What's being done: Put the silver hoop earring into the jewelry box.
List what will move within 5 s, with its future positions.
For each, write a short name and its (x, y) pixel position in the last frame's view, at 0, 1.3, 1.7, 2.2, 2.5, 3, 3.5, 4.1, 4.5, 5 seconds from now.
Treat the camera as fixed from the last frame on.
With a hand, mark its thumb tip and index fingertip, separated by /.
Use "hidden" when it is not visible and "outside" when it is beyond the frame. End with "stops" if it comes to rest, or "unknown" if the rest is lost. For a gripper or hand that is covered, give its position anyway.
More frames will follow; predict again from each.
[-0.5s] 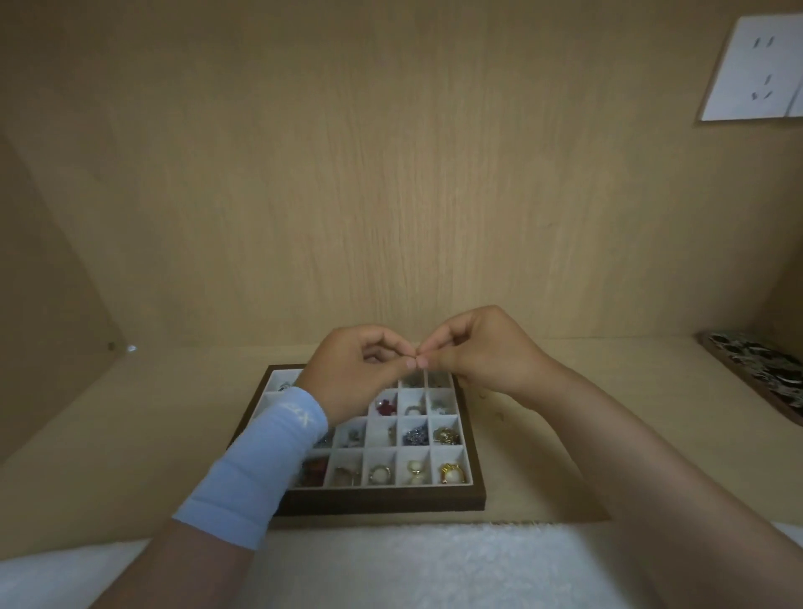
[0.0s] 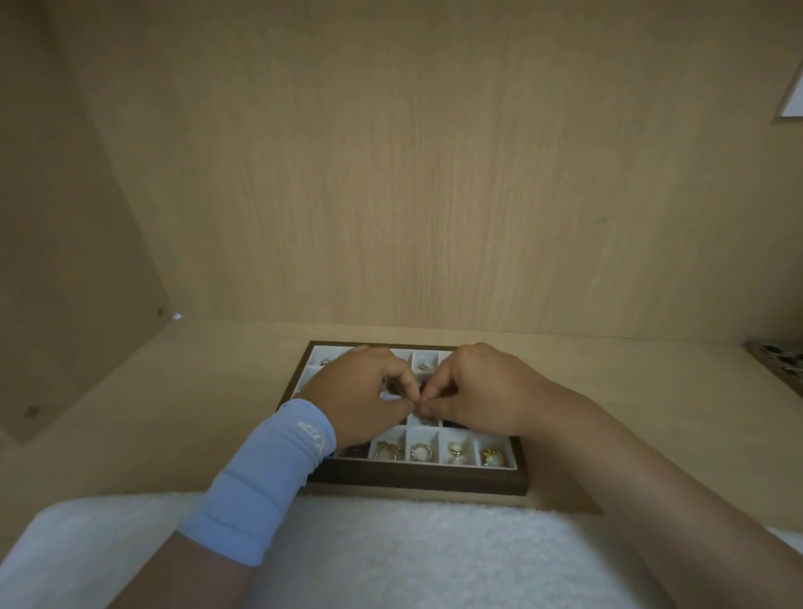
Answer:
silver hoop earring: (418, 403) (480, 343) (415, 393) (418, 403) (421, 409) (424, 419) hidden hidden hidden hidden
silver hoop earring: hidden (539, 407) (539, 407) (539, 407) (534, 401) (526, 391) (438, 375) (429, 408) (418, 418) hidden
left hand: (415, 403)/(418, 403) (483, 350)/(481, 338) (405, 391)/(418, 392) (422, 409)/(438, 409) (424, 405)/(431, 408) (415, 378)/(437, 391) (418, 409)/(436, 404) (410, 424)/(430, 419) (399, 412)/(410, 381) (373, 474)/(346, 360)
right hand: (415, 407)/(414, 412) (485, 341)/(481, 343) (418, 406)/(414, 411) (494, 370)/(488, 380) (538, 409)/(525, 403) (531, 387)/(535, 394) (438, 372)/(436, 379) (438, 399)/(421, 412) (433, 411)/(411, 417) (449, 485)/(476, 368)

